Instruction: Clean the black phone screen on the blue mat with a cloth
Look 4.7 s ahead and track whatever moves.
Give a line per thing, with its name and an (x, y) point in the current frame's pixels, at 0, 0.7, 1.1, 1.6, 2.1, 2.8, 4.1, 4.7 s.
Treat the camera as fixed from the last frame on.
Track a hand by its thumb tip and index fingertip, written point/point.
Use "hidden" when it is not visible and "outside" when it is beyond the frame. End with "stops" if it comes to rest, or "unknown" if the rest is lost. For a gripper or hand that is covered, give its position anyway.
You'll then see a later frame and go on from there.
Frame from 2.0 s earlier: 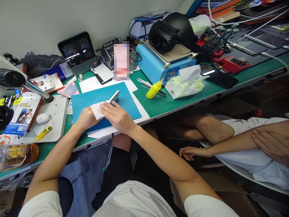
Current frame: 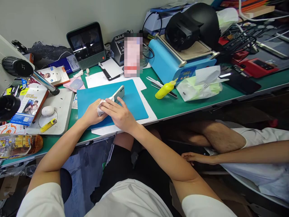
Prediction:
smartphone with black screen and pale green back: (115, 97) (115, 99) (113, 101) (113, 100) (111, 100) (110, 102) (111, 102) (111, 100)
white cleaning cloth: (102, 108) (111, 102) (116, 98) (119, 90) (122, 89) (116, 93) (119, 105) (123, 94)
left hand: (110, 110)/(106, 111) (109, 111)/(106, 112) (109, 110)/(109, 109) (110, 109)/(106, 111) (111, 108)/(105, 111) (112, 119)/(107, 96) (108, 114)/(106, 99) (100, 100)/(105, 104)
right hand: (110, 111)/(98, 108) (120, 103)/(108, 98) (125, 98)/(113, 91) (126, 92)/(118, 83) (122, 98)/(117, 89) (118, 103)/(115, 91) (124, 109)/(117, 106) (127, 98)/(122, 97)

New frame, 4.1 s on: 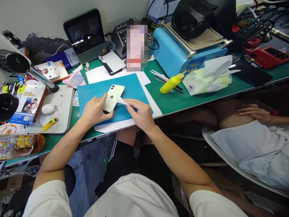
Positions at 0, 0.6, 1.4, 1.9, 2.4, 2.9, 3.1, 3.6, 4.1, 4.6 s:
smartphone with black screen and pale green back: (113, 98) (113, 96) (117, 102) (117, 101) (114, 104) stops
white cleaning cloth: (122, 101) (126, 89) (102, 106) (101, 109) (122, 99) (114, 100) (113, 104) (117, 106) stops
left hand: (111, 110)/(107, 95) (101, 96)/(107, 101) (95, 98)/(100, 91) (96, 98)/(102, 92) (101, 104)/(104, 91) (105, 106)/(108, 95) (102, 104)/(107, 95) (100, 100)/(105, 95) stops
right hand: (127, 104)/(119, 102) (131, 93)/(126, 92) (96, 125)/(99, 107) (96, 119)/(97, 104) (122, 109)/(122, 98) (111, 111)/(112, 101) (110, 116)/(113, 103) (113, 115)/(114, 104) (112, 110)/(114, 105) (112, 110)/(113, 104)

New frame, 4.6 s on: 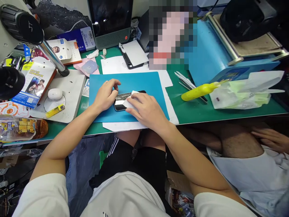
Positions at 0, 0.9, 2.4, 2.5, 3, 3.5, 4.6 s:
white cleaning cloth: (131, 100) (131, 101) (127, 106) (125, 104) stops
right hand: (125, 106)/(125, 100) (125, 108)/(125, 100) (120, 115)/(122, 104) (120, 113)/(121, 103) (120, 111)/(121, 101) (120, 110)/(122, 101) (117, 115)/(119, 101)

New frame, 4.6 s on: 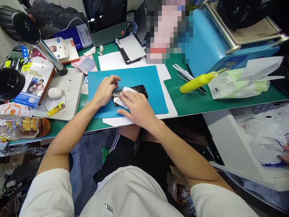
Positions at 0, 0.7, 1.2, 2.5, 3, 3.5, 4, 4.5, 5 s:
white cleaning cloth: (124, 97) (123, 93) (119, 97) (170, 88) stops
left hand: (113, 86)/(121, 83) (114, 83)/(121, 80) (114, 84)/(121, 81) (117, 104)/(119, 90) (119, 103)/(120, 90) (119, 103)/(120, 89) (120, 103)/(122, 86) (123, 103)/(123, 87) (123, 103)/(123, 89)
right hand: (117, 111)/(119, 97) (111, 113)/(114, 95) (105, 117)/(108, 96) (143, 92)/(136, 89) unknown

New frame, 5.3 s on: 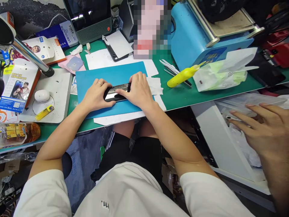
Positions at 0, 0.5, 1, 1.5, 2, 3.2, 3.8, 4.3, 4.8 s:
white cleaning cloth: (154, 86) (154, 86) (154, 86) (154, 86) (154, 86) (154, 86) (154, 86) (154, 86) (148, 85)
clear glass screen protector: (118, 92) (118, 91) (118, 91) (118, 90) (117, 90) (118, 88) (114, 85) (101, 77) (100, 75)
left hand: (113, 102)/(112, 88) (114, 103)/(112, 88) (114, 103)/(112, 88) (114, 102)/(112, 88) (113, 102)/(111, 88) (113, 99)/(109, 85) (104, 79)/(105, 75) (92, 70)/(95, 73) (93, 80)/(90, 64)
right hand: (114, 92)/(126, 83) (114, 92)/(126, 83) (115, 92)/(127, 82) (115, 92)/(126, 82) (114, 91)/(125, 81) (139, 78)/(130, 73) (130, 78)/(125, 67) (128, 84)/(125, 73) (142, 91)/(143, 85)

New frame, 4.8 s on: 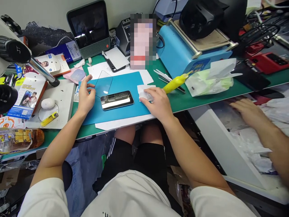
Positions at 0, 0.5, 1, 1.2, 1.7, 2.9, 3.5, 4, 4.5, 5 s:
white cleaning cloth: (145, 92) (144, 94) (140, 94) (127, 96) (120, 98) (123, 97) (106, 100) (107, 103) (129, 99) (128, 98)
clear glass screen protector: (102, 84) (102, 86) (104, 87) (104, 88) (106, 89) stops
left hand: (95, 89)/(93, 76) (91, 84)/(93, 78) (93, 86)/(97, 81) (99, 88)/(100, 81) (98, 90)/(104, 86) (100, 89)/(106, 85) (99, 89)/(104, 85) (98, 86)/(101, 81) stops
right hand: (141, 98)/(141, 92) (145, 95)/(142, 98) (139, 93)/(138, 96) (128, 98)/(124, 98) (108, 119)/(112, 95) (106, 112)/(116, 92) (90, 119)/(98, 98) (97, 121)/(101, 100) (116, 119)/(121, 97) (115, 114)/(122, 96)

